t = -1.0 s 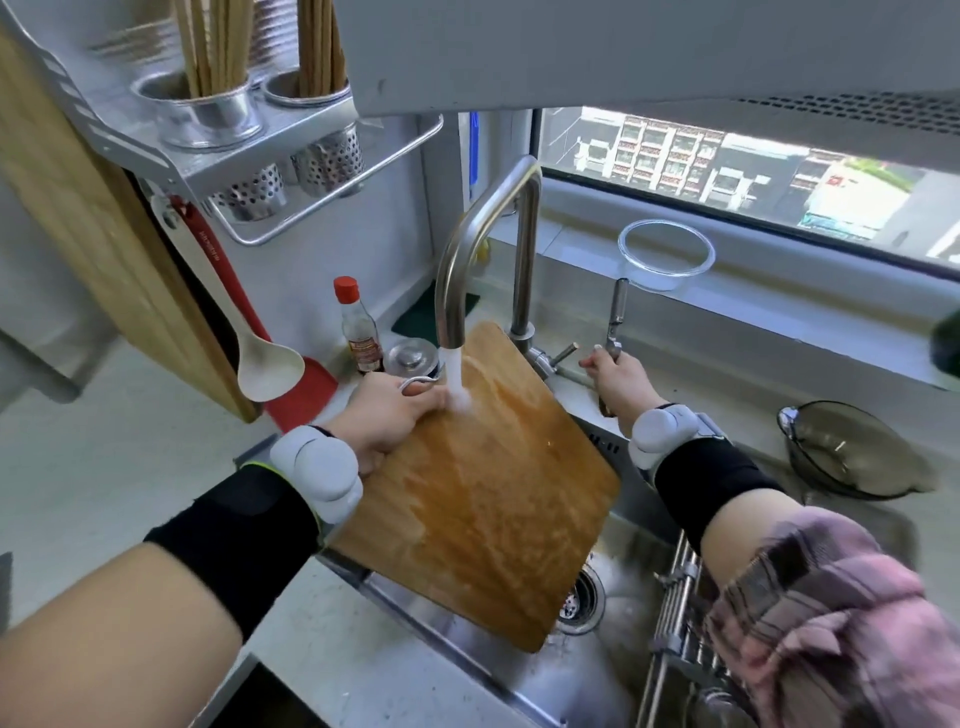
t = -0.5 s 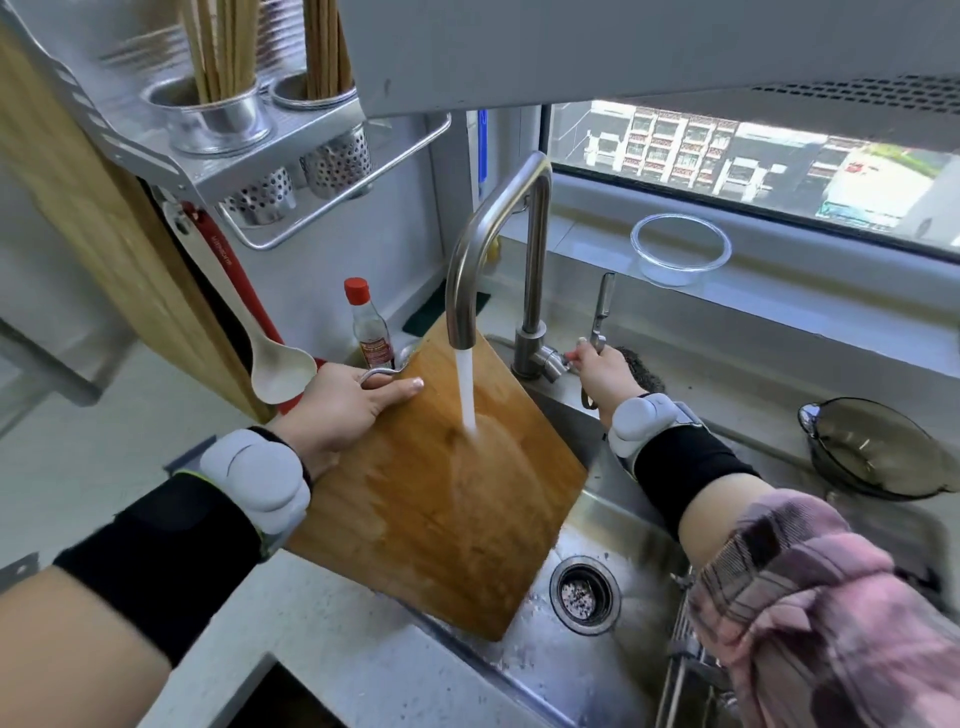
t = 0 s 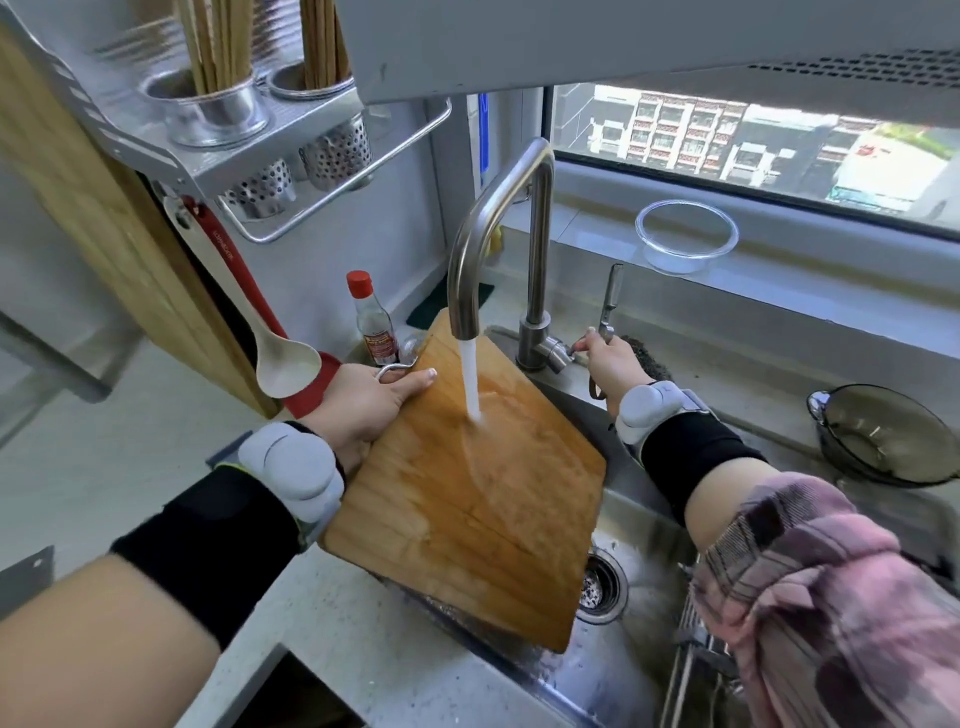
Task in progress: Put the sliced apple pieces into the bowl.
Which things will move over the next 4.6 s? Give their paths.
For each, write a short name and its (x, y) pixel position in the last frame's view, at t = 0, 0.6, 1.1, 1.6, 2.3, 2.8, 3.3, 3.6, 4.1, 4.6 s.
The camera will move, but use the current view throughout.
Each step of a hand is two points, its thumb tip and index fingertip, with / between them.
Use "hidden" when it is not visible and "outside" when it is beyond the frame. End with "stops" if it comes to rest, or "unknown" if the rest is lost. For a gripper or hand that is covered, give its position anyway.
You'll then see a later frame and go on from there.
small wooden cutting board with metal handle: (468, 483) (460, 467) (385, 473) (359, 481) (372, 482) (387, 457) (404, 449) (413, 450) (401, 469) (397, 506)
metal vegetable peeler: (606, 326) (604, 318) (539, 418) (485, 499) (479, 488) (574, 344) (578, 310) (579, 306) (538, 459) (552, 487)
left hand: (444, 369)/(423, 388) (425, 354)/(408, 372) (368, 350)/(349, 371) (337, 343)/(317, 354) (360, 353)/(344, 358) (366, 337)/(356, 348) (399, 332)/(385, 353) (404, 332)/(390, 353) (346, 350)/(340, 373) (263, 430)/(263, 443)
right hand: (592, 329)/(575, 353) (590, 322)/(571, 342) (537, 427)/(531, 443) (498, 501)/(506, 515) (508, 487)/(505, 483) (568, 370)/(562, 363) (568, 334)/(562, 323) (565, 331)/(567, 321) (545, 479)/(540, 478) (564, 502)/(561, 498)

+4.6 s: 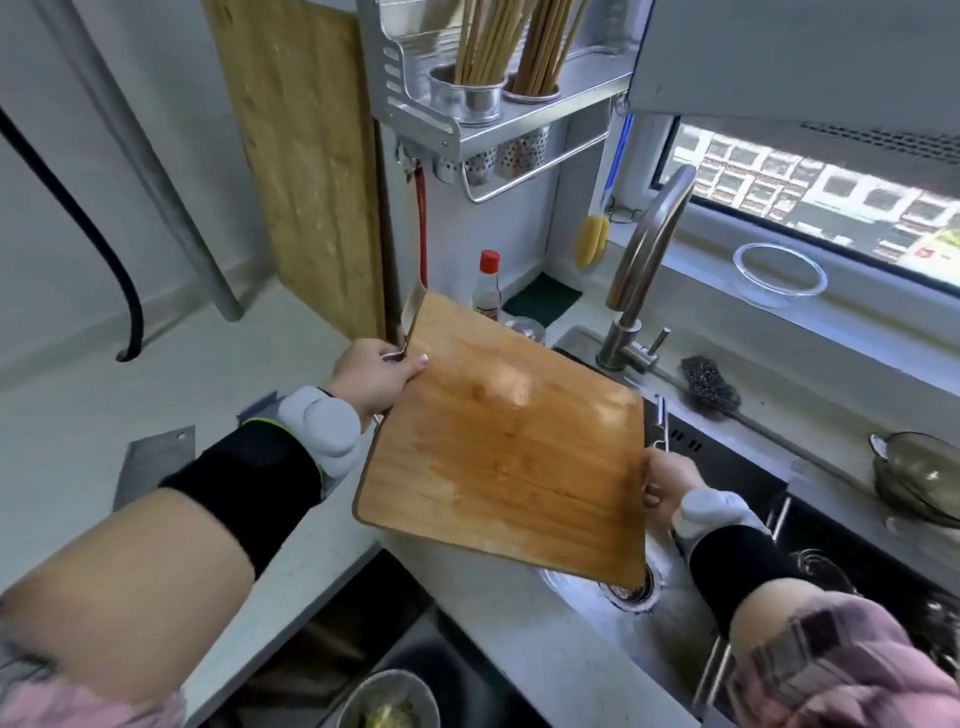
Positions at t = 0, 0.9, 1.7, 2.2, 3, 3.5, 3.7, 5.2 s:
small wooden cutting board with metal handle: (510, 443) (92, 613) outside outside outside outside stops
metal vegetable peeler: (662, 441) outside outside outside outside hidden hidden hidden
left hand: (430, 351)/(421, 364) outside outside outside outside outside outside outside
right hand: (643, 475)/(645, 468) (274, 489)/(263, 498) outside/(4, 597) outside/(1, 601) (47, 597)/(66, 610) outside outside outside

